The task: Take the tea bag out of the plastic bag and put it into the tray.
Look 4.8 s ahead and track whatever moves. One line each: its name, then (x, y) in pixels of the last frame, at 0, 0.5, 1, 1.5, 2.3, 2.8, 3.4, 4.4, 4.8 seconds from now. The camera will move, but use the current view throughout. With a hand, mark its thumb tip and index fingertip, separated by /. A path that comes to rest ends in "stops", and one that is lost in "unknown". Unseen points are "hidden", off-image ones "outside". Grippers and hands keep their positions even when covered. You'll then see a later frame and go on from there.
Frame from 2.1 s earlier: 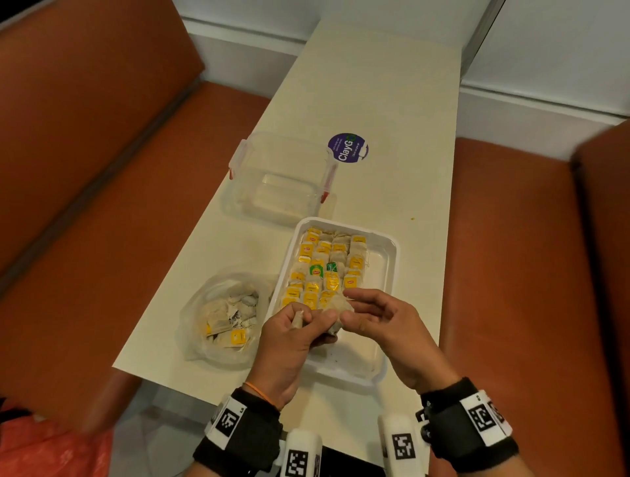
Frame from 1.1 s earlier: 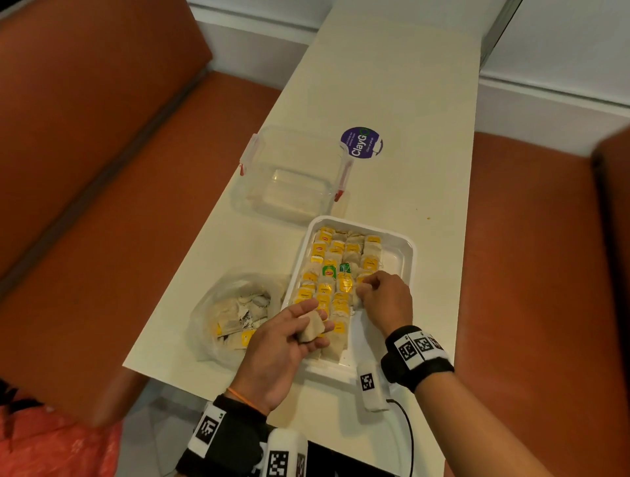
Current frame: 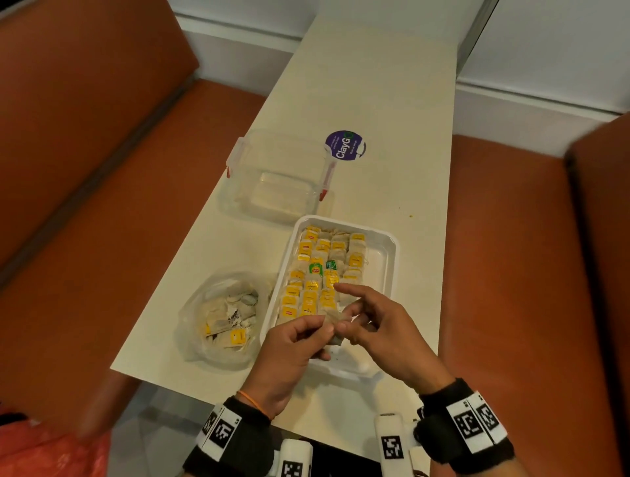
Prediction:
beige tea bag: (337, 323) (345, 313) (345, 303) (345, 305) hidden hidden (343, 304) stops
bunch of tea bags: (229, 318) (229, 318) (229, 318) (229, 318) (240, 302) (215, 318) (207, 317) (199, 342) (197, 326)
left hand: (329, 327)/(336, 321) (306, 325)/(309, 315) (281, 315)/(285, 309) (233, 316)/(231, 303) (250, 307)/(250, 293) (227, 315)/(219, 304) (218, 320)/(227, 304) (210, 297)/(235, 304) (210, 301)/(219, 309)
right hand: (337, 324)/(335, 292) (347, 307)/(344, 307) (349, 292)/(355, 295) (353, 302)/(352, 300) (328, 303)/(335, 308) (304, 302)/(309, 305) (233, 340)/(240, 279) (227, 340)/(198, 322) (242, 328)/(235, 285)

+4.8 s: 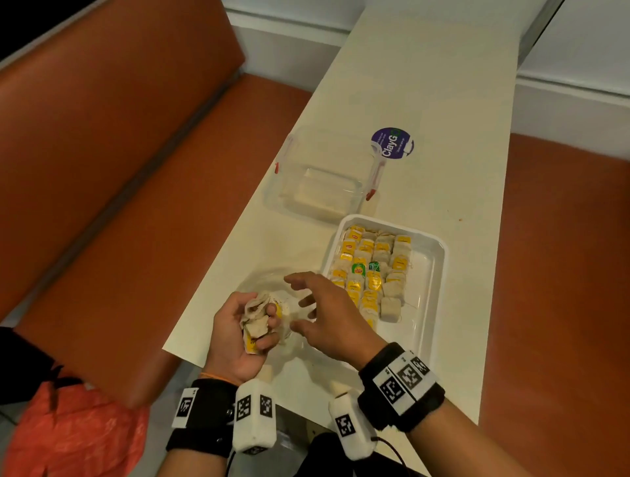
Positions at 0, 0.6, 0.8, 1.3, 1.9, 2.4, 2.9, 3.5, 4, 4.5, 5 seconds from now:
bunch of tea bags: (258, 322) (252, 324) (259, 324) (250, 325) (271, 333) (347, 335) (389, 342) (384, 350) (306, 337) (308, 346) (305, 371)
tea bag with yellow tag: hidden (290, 329) (295, 328) (273, 325) (279, 319) (392, 328) (421, 319) (405, 315) stops
left hand: (260, 295)/(268, 303) (251, 295)/(275, 307) (258, 296)/(282, 301) (250, 299)/(268, 298) (283, 309)/(286, 301) (345, 303)/(349, 311) (392, 315)/(389, 320) (384, 329)/(386, 333) (301, 304)/(297, 309) (296, 300)/(307, 305) (292, 306)/(316, 313)
right hand: (289, 323)/(284, 281) (293, 321)/(282, 310) (293, 311)/(287, 309) (276, 296)/(271, 296) (284, 333)/(301, 287) (370, 324)/(368, 310) (398, 314)/(399, 314) (400, 314)/(397, 316) (410, 311)/(409, 305) (315, 365)/(316, 305) (330, 339)/(326, 340)

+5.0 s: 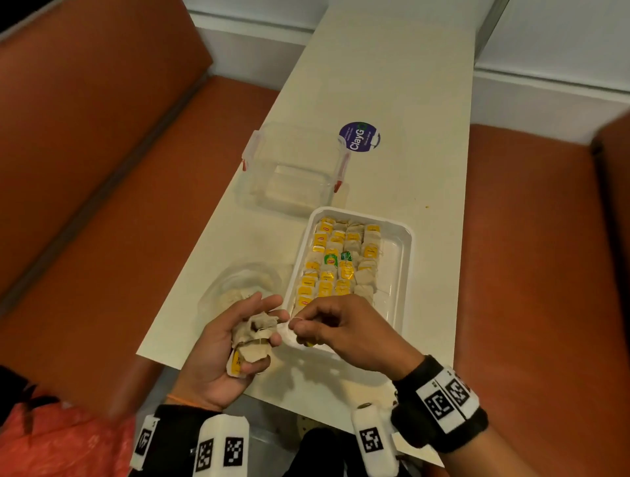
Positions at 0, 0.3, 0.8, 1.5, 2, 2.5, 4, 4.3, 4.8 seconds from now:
bunch of tea bags: (252, 344) (277, 351) (294, 349) (319, 350) (321, 350) (340, 335) (357, 343) (351, 347) (347, 357)
tea bag with yellow tag: (264, 323) (287, 333) (303, 341) (350, 312) (314, 302) (323, 306) (368, 314) (366, 316) (364, 331)
left hand: (259, 296)/(284, 302) (281, 305)/(305, 311) (308, 315)/(313, 319) (339, 301)/(356, 302) (340, 305)/(353, 305) (358, 302)/(338, 279) (364, 309)/(371, 312) (361, 312)/(366, 315) (358, 325)/(355, 325)
right hand: (298, 325)/(295, 327) (308, 317)/(301, 316) (316, 304)/(309, 303) (340, 276)/(329, 281) (357, 271)/(344, 274) (367, 273)/(354, 275) (372, 285)/(364, 277) (385, 285)/(368, 299) (366, 327)/(363, 323)

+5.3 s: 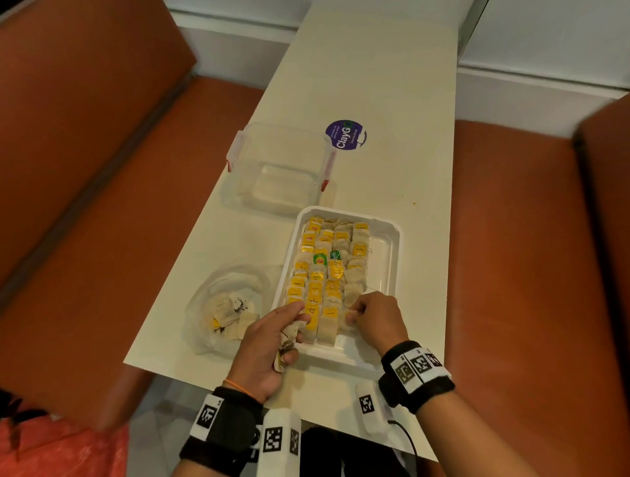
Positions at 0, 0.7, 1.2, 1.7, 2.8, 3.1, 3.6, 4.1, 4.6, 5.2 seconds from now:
bunch of tea bags: (287, 343) (283, 342) (283, 341) (297, 338) (304, 352) (297, 352) (298, 353) (300, 342) (308, 339) (299, 345)
beige tea bag: hidden hidden hidden (308, 322) (349, 320) (348, 325) (349, 318) (348, 313) hidden hidden
left hand: (302, 306)/(305, 308) (297, 306)/(300, 309) (297, 305)/(299, 309) (295, 290)/(322, 304) (320, 322)/(321, 323) (312, 324)/(314, 325) (312, 324)/(313, 326) (304, 307)/(315, 318) (309, 296)/(338, 306) (311, 306)/(322, 316)
right hand: (353, 317)/(350, 317) (359, 308)/(362, 300) (348, 316)/(362, 302) (308, 334)/(299, 307) (352, 315)/(351, 318) (358, 315)/(352, 318) (356, 308)/(362, 302) (351, 316)/(347, 304) (321, 338)/(315, 319) (336, 315)/(334, 317)

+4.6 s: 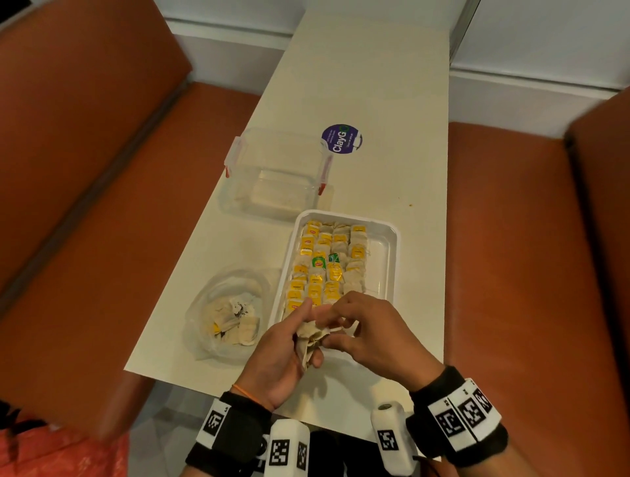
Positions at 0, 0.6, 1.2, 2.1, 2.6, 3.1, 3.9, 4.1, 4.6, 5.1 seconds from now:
bunch of tea bags: (308, 341) (300, 347) (319, 340) (299, 349) (303, 340) (315, 361) (292, 367) (291, 368) (293, 356) (307, 353)
beige tea bag: (317, 329) (324, 325) (343, 317) (347, 326) (347, 325) hidden hidden hidden hidden hidden
beige tea bag: hidden hidden hidden hidden (304, 324) (323, 333) (345, 343) (344, 341) (346, 337) hidden
left hand: (309, 299)/(338, 308) (310, 309)/(322, 318) (335, 321)/(336, 324) (303, 314)/(315, 325) (299, 305)/(322, 317) (310, 303)/(348, 320) (306, 332)/(310, 333) (304, 331)/(309, 334) (296, 322)/(313, 321) (292, 300)/(332, 311)
right hand: (321, 340)/(315, 321) (335, 316)/(333, 319) (348, 314)/(348, 314) (358, 323)/(351, 323) (354, 326)/(347, 322) (329, 323)/(326, 322) (349, 329)/(347, 332) (351, 329)/(346, 331) (361, 341)/(349, 334) (309, 364)/(295, 336)

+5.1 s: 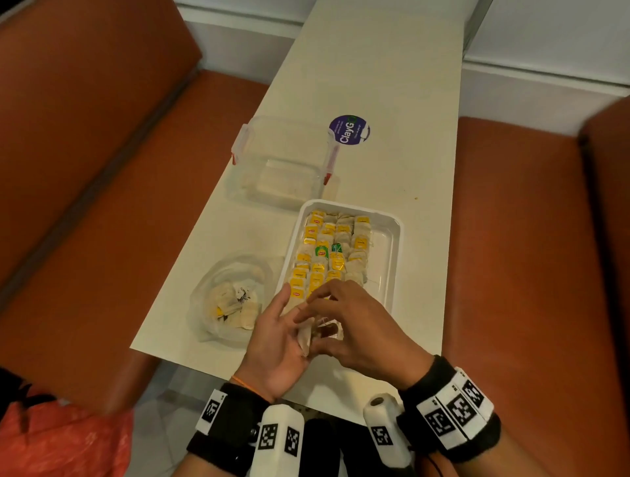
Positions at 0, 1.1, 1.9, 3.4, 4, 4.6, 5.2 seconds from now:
tea bag with yellow tag: hidden (357, 280) (358, 279) (382, 243) (394, 229) (392, 227) (379, 228)
tea bag with yellow tag: hidden (327, 300) (319, 303) (376, 253) (391, 235) (390, 233) (377, 235)
left hand: (294, 285)/(333, 298) (326, 308)/(331, 291) (343, 293)/(336, 295) (377, 251)/(369, 250) (382, 234)/(377, 236) (385, 223)/(372, 223) (237, 331)/(227, 291)
right hand: (308, 347)/(295, 320) (362, 282)/(361, 286) (363, 280)/(359, 281) (393, 272)/(401, 261) (397, 283)/(401, 273) (394, 283)/(400, 272) (325, 290)/(327, 277)

